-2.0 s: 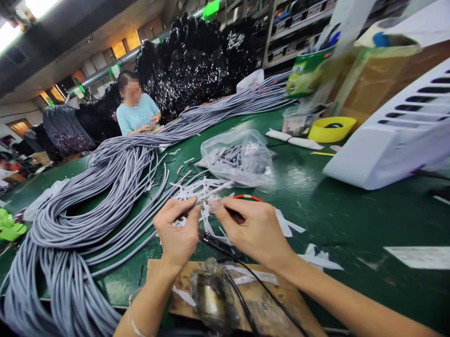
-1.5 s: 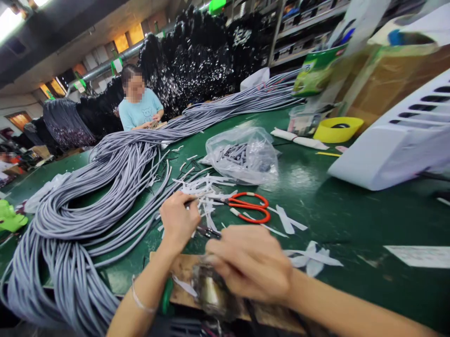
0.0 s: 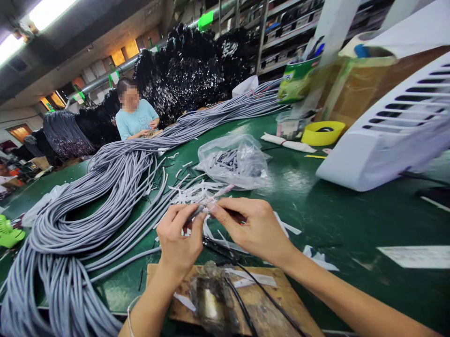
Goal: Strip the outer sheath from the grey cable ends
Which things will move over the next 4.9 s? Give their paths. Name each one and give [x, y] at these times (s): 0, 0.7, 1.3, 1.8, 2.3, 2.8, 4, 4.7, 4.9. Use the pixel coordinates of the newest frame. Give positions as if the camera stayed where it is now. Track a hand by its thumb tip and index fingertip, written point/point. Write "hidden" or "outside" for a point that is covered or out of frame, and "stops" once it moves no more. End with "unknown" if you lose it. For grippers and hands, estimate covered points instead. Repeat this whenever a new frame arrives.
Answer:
grey cable: [195, 213] [186, 214] [160, 188] [197, 208] [188, 206] [190, 212] [190, 220] [183, 209] [191, 210]
thin dark metal tool: [236, 216] hidden hidden hidden hidden hidden hidden [232, 229] [223, 212]
left hand: [199, 212]/[202, 207] [196, 207]/[205, 217] [175, 192]/[173, 207] [201, 205]/[203, 213] [187, 211]/[189, 207] [187, 214]/[195, 212] [195, 217]/[203, 216] [191, 207]/[183, 205] [191, 207]/[187, 208]
right hand: [210, 204]/[214, 221] [207, 217]/[205, 229] [195, 282]/[195, 281] [203, 197]/[205, 204] [205, 208]/[202, 215] [211, 211]/[208, 215] [206, 206]/[211, 224] [204, 224]/[207, 236] [199, 209]/[209, 210]

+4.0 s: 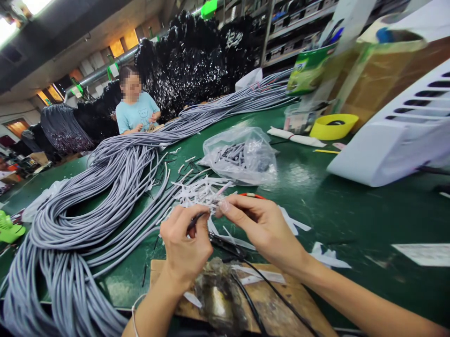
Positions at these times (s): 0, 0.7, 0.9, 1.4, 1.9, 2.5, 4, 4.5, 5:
grey cable: [198, 216] [190, 204] [199, 206] [211, 212] [216, 210] [202, 217] [203, 204] [233, 230] [210, 209]
thin dark metal tool: hidden [245, 227] [234, 208] hidden hidden hidden hidden hidden [229, 196]
left hand: [203, 213]/[211, 212] [198, 203]/[189, 200] [200, 203]/[194, 203] [210, 210]/[205, 209] [219, 222]/[216, 222] [213, 219]/[183, 216] [207, 207]/[198, 200] [233, 231]/[236, 227] [212, 208]/[204, 206]
right hand: [218, 202]/[220, 220] [214, 221]/[217, 233] [208, 205]/[217, 205] [214, 207]/[217, 204] [222, 195]/[227, 205] [233, 199]/[233, 192] [220, 202]/[213, 212] [231, 179]/[236, 197] [207, 207]/[213, 208]

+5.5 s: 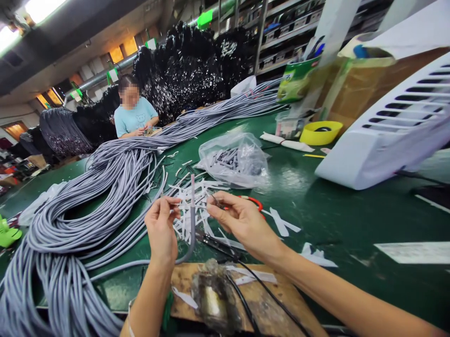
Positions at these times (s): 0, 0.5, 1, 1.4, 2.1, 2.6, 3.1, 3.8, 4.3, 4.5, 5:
grey cable: [192, 229] [196, 227] [187, 217] [192, 218] [202, 217] [202, 213] [204, 214] [203, 214] [202, 214] [202, 214] [213, 225]
thin dark metal tool: [219, 203] [242, 200] [272, 197] [219, 220] [245, 209] hidden hidden hidden hidden hidden [251, 208]
left hand: [169, 196]/[174, 202] [182, 203]/[184, 207] [170, 196]/[171, 200] [179, 200]/[183, 202] [204, 216]/[211, 223] [193, 217]/[202, 207] [195, 217]/[205, 209] [195, 214]/[202, 211] [196, 215]/[203, 211] [197, 213]/[204, 211] [224, 235]/[224, 226]
right hand: [203, 208]/[207, 210] [210, 186]/[217, 191] [241, 183]/[240, 188] [205, 211]/[197, 202] [220, 202]/[218, 211] [227, 210]/[223, 215] [225, 210]/[219, 214] [222, 209]/[219, 213] [217, 208]/[219, 214] [217, 209]/[218, 213] [223, 199]/[224, 209]

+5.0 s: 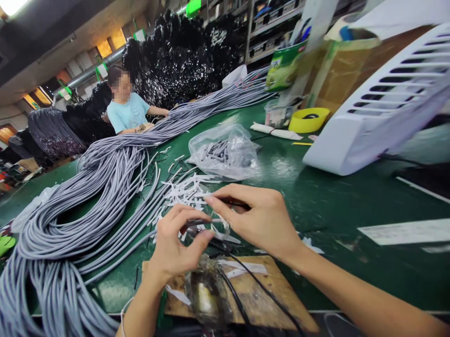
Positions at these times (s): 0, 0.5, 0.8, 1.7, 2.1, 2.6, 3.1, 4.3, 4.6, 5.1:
grey cable: [200, 223] [208, 222] [196, 214] [173, 216] [182, 213] [184, 214] [184, 217] [190, 225] [190, 220] [187, 220]
thin dark metal tool: [236, 203] hidden hidden [219, 219] [231, 195] hidden hidden [230, 212] [228, 217] [224, 224]
left hand: [211, 232]/[211, 222] [196, 225]/[204, 240] [193, 218]/[180, 228] [162, 200]/[172, 213] [185, 222]/[187, 210] [177, 217]/[185, 213] [177, 219]/[179, 230] [190, 226]/[203, 237] [194, 224]/[177, 241] [200, 227]/[185, 217]
right hand: [209, 196]/[210, 206] [226, 163]/[242, 183] [243, 174]/[245, 175] [193, 216]/[197, 222] [209, 189]/[211, 191] [217, 216]/[216, 219] [211, 217]/[205, 218] [208, 204]/[209, 211] [247, 167]/[252, 179] [198, 217]/[191, 223]

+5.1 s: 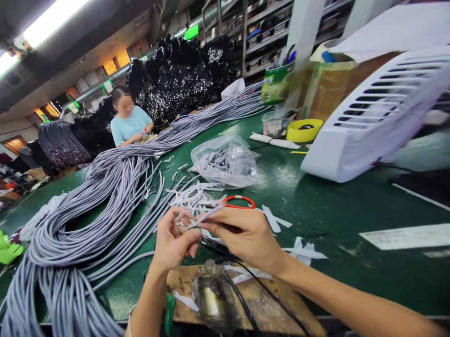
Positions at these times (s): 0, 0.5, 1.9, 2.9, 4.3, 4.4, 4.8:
grey cable: [194, 224] [189, 233] [193, 225] [195, 230] [205, 229] [205, 229] [175, 210]
thin dark metal tool: [229, 227] [221, 227] [238, 205] hidden [223, 211] [222, 210] [258, 209]
left hand: [206, 230]/[192, 222] [169, 206]/[176, 213] [194, 210]/[201, 219] [191, 221]/[194, 221] [214, 232]/[212, 225] [214, 231]/[213, 225] [178, 210]/[186, 211]
right hand: [203, 221]/[198, 226] [201, 219]/[195, 228] [213, 204]/[205, 204] [216, 270]/[214, 263] [208, 215]/[222, 225] [207, 211]/[221, 222] [223, 192]/[223, 194]

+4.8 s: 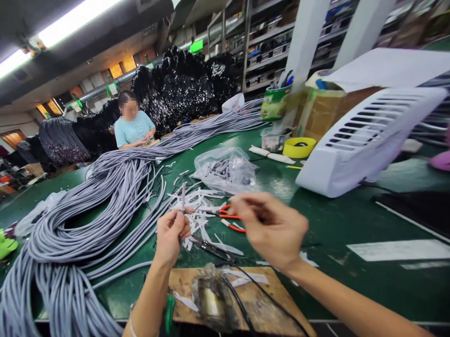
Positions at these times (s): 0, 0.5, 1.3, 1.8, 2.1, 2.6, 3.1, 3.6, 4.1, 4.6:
grey cable: [183, 211] [181, 218] [168, 211] [196, 219] [187, 221] [196, 213] [199, 211] [197, 213] [195, 218] [198, 221]
thin dark metal tool: [262, 213] hidden hidden [236, 200] [235, 194] [227, 204] [233, 209] [231, 207] [220, 210] hidden
left hand: [186, 211]/[192, 213] [178, 207]/[188, 210] [179, 212]/[172, 200] [195, 207]/[202, 222] [191, 211]/[193, 230] [202, 208]/[209, 194] [198, 212]/[199, 197] [196, 213]/[205, 209] [193, 216]/[203, 214] [198, 219]/[205, 220]
right hand: [230, 196]/[230, 199] [191, 214]/[184, 218] [208, 187]/[207, 191] [212, 195]/[209, 200] [214, 188]/[210, 195] [209, 203]/[204, 203] [210, 203]/[203, 210] [203, 206]/[209, 217] [198, 205]/[215, 220] [197, 204]/[215, 220]

